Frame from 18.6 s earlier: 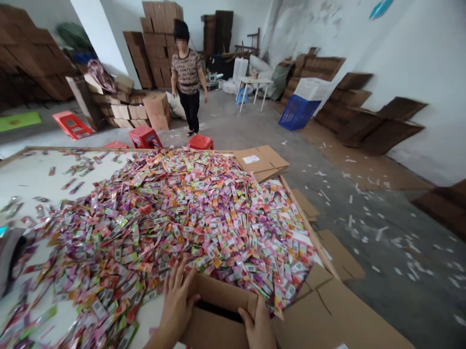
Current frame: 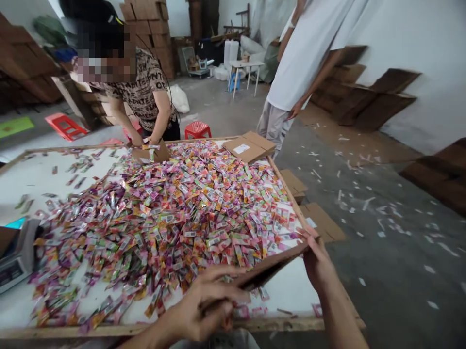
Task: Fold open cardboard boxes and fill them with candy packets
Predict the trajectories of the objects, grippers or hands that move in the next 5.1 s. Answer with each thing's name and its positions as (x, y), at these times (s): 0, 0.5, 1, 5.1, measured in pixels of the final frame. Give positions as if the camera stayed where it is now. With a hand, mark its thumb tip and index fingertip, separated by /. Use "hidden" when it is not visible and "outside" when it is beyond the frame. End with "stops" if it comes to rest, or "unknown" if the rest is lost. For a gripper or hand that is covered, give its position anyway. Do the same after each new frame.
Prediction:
brown cardboard box with white label: (258, 274) (249, 277) (238, 289) (166, 272)
left hand: (229, 313)/(248, 295) (223, 302)/(227, 261) (217, 263)/(206, 244) (150, 281)/(150, 280)
right hand: (307, 234)/(304, 227) (286, 248)/(283, 237) (272, 278)/(271, 264) (250, 265)/(266, 261)

